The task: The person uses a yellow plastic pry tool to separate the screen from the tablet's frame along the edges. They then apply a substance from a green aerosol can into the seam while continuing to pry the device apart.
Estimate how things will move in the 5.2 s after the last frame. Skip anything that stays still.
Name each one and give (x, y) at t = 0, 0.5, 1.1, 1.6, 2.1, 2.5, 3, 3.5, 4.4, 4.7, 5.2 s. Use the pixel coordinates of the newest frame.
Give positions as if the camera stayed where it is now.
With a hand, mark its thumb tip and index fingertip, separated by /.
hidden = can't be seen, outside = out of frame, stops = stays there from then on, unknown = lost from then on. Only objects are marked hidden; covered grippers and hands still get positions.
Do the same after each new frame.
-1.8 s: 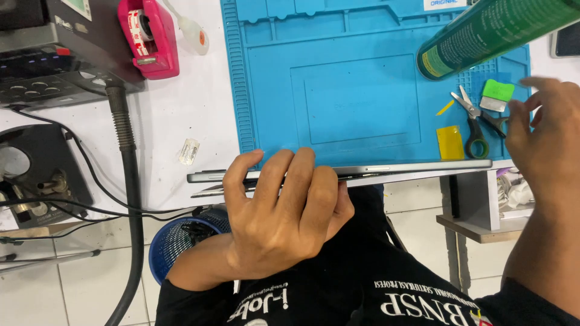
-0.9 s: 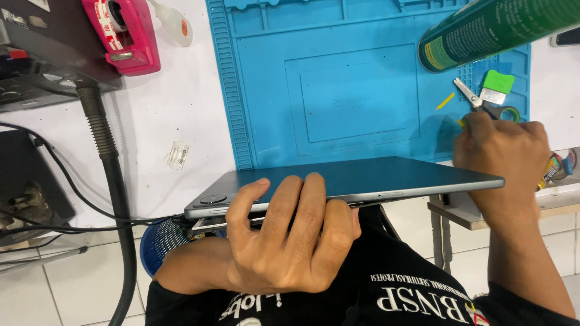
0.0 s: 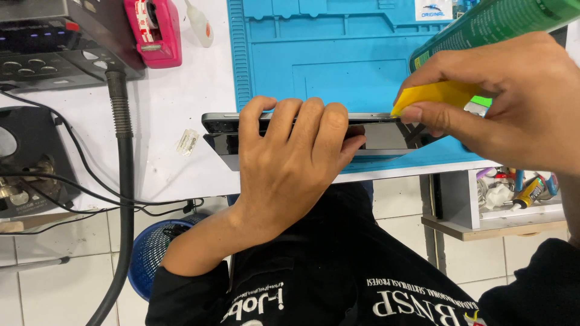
gray tablet: (352, 132) (367, 127) (361, 124) (355, 124) (354, 126) (352, 125) (352, 124) stops
yellow plastic pry card: hidden hidden hidden (422, 58) hidden hidden hidden hidden (405, 82) (417, 77) hidden
left hand: (362, 120)/(331, 120) (375, 123)/(335, 114) (373, 121)/(335, 110) (367, 118)/(334, 114) (361, 119)/(333, 117) (359, 116)/(331, 118) (356, 117)/(332, 118) (363, 124)/(333, 118) (369, 120)/(334, 115) (373, 121)/(334, 115) (372, 126)/(334, 117)
right hand: (405, 117)/(402, 103) (431, 101)/(444, 88) (421, 108)/(443, 98) (399, 106)/(398, 108) (401, 113)/(395, 113) (395, 117)/(392, 116) (409, 101)/(415, 129) (423, 113)/(424, 121) (450, 99)/(461, 122) (462, 97)/(467, 125) (463, 126)/(454, 119)

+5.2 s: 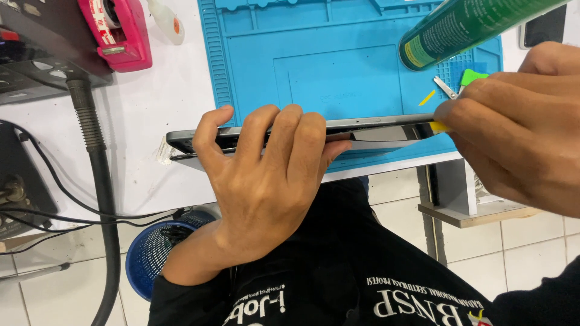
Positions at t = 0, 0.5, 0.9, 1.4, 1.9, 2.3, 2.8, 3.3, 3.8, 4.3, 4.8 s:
yellow plastic pry card: (439, 127) (413, 124) (398, 122) (392, 134) (398, 137) (422, 136) (451, 135) (477, 134) (394, 135) hidden hidden
left hand: (351, 140)/(310, 128) (349, 143)/(307, 133) (344, 143)/(305, 135) (327, 131)/(307, 136) (345, 138)/(307, 133) (349, 140)/(308, 133) (348, 141)/(307, 131) (344, 128)/(307, 127) (340, 135)/(308, 136) (338, 137)/(309, 137) (345, 141)/(310, 138)
right hand: (455, 124)/(445, 117) (433, 114)/(407, 115) (420, 99)/(400, 115) (430, 92)/(414, 119) (451, 90)/(435, 115) (472, 98)/(447, 119) (476, 105)/(452, 120) (468, 137)/(451, 121) (445, 108)/(409, 122) (438, 100)/(446, 128) (443, 115)/(440, 120)

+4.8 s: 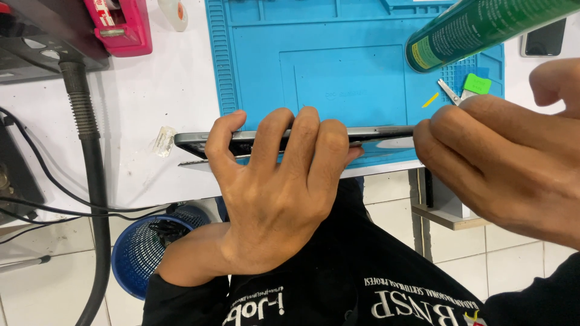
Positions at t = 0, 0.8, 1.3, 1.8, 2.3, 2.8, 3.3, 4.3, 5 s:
gray tablet: (348, 136) (347, 138) (349, 140) (349, 140) (345, 138) (347, 140) (347, 141) (353, 143) (335, 152)
yellow plastic pry card: hidden (464, 152) (432, 155) hidden hidden hidden hidden hidden (491, 109)
left hand: (366, 144)/(326, 139) (360, 138)/(325, 144) (368, 143)/(328, 146) (368, 147)/(328, 146) (356, 139)/(326, 144) (359, 141)/(325, 146) (361, 143)/(326, 147) (377, 151)/(332, 146) (352, 163)/(320, 159)
right hand: (457, 121)/(453, 126) (481, 136)/(456, 134) (455, 136)/(435, 138) (470, 142)/(463, 139) (505, 132)/(464, 137) (537, 141)/(462, 128) (549, 135)/(473, 133) outside/(542, 127) (515, 104)/(480, 99)

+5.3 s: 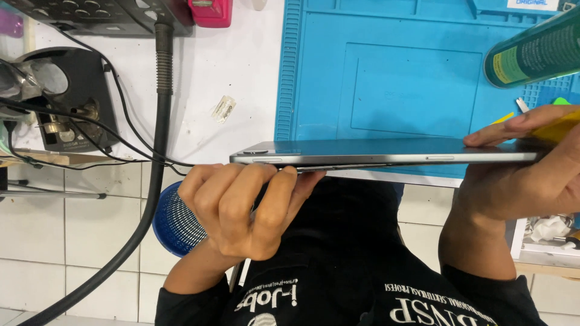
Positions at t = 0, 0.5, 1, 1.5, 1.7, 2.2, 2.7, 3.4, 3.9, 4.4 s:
gray tablet: (385, 154) (379, 180) (374, 195) (376, 190) (378, 188) (389, 160) (401, 112) (385, 104) (350, 113) (343, 134)
yellow plastic pry card: (557, 129) (550, 175) (545, 210) (534, 206) (536, 194) (573, 112) outside (522, 83) (412, 89) (377, 148)
left hand: (323, 171)/(291, 173) (305, 226)/(300, 224) (308, 242)/(310, 245) (307, 239)/(311, 249) (304, 231)/(314, 243) (337, 194)/(322, 183) (404, 146)/(374, 123) (311, 128)/(360, 114) (296, 142)/(331, 120) (308, 148)/(321, 159)
right hand: outside/(521, 134) (537, 176)/(506, 163) (461, 242)/(484, 234) (472, 217)/(512, 190) (559, 208)/(516, 184) outside outside (502, 73)/(489, 69) (377, 91)/(378, 101) (381, 138)/(368, 135)

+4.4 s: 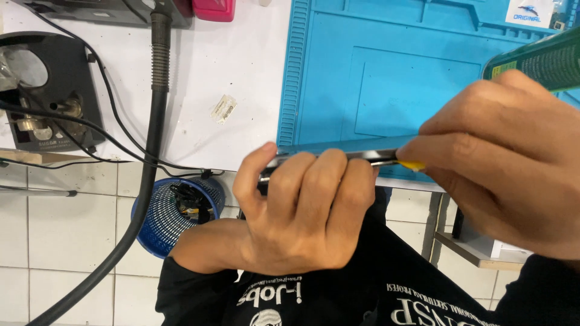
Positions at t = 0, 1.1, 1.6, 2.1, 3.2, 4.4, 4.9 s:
gray tablet: (385, 152) (357, 144) (355, 142) (362, 132) (381, 121) (507, 113) (451, 105)
yellow plastic pry card: (412, 165) hidden hidden (450, 117) (534, 71) outside outside
left hand: (351, 166)/(356, 175) (331, 191)/(355, 184) (315, 162)/(347, 165) (293, 141)/(346, 138) (314, 111)/(353, 126) (430, 129)/(386, 113) (467, 122)/(440, 109)

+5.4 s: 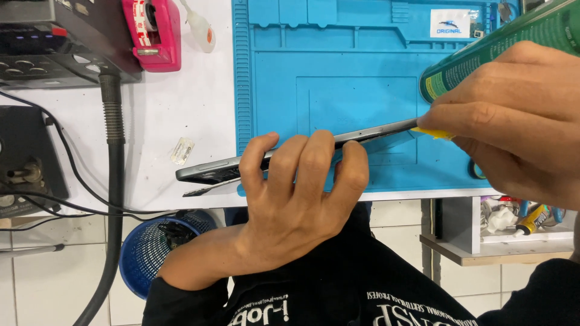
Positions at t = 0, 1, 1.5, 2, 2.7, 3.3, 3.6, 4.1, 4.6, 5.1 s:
gray tablet: (340, 142) (314, 146) (309, 147) (308, 151) (307, 149) (308, 149) (313, 154) (316, 156) (311, 140) (313, 127)
yellow plastic pry card: (435, 133) (405, 128) (402, 140) hidden hidden (453, 133) (432, 143) (423, 145) (436, 118) (435, 50)
green aerosol can: (503, 45) (503, 45) (503, 45) (503, 45) (503, 45) (503, 45) (503, 45) (503, 45) (503, 45) (522, 50)
left hand: (325, 156)/(349, 150) (318, 146)/(337, 144) (318, 146)/(337, 146) (318, 148)/(339, 152) (323, 145)/(340, 149) (322, 144)/(340, 150) (323, 150)/(342, 159) (329, 152)/(346, 159) (323, 119)/(340, 130) (369, 88)/(327, 89)
right hand: (457, 119)/(423, 124) (410, 117)/(402, 116) (440, 122)/(416, 122) (441, 108)/(447, 145) (472, 124)/(445, 129) (462, 135)/(443, 124) (434, 133)/(430, 122) (447, 142)/(429, 133) (474, 137)/(471, 121) (535, 15)/outside

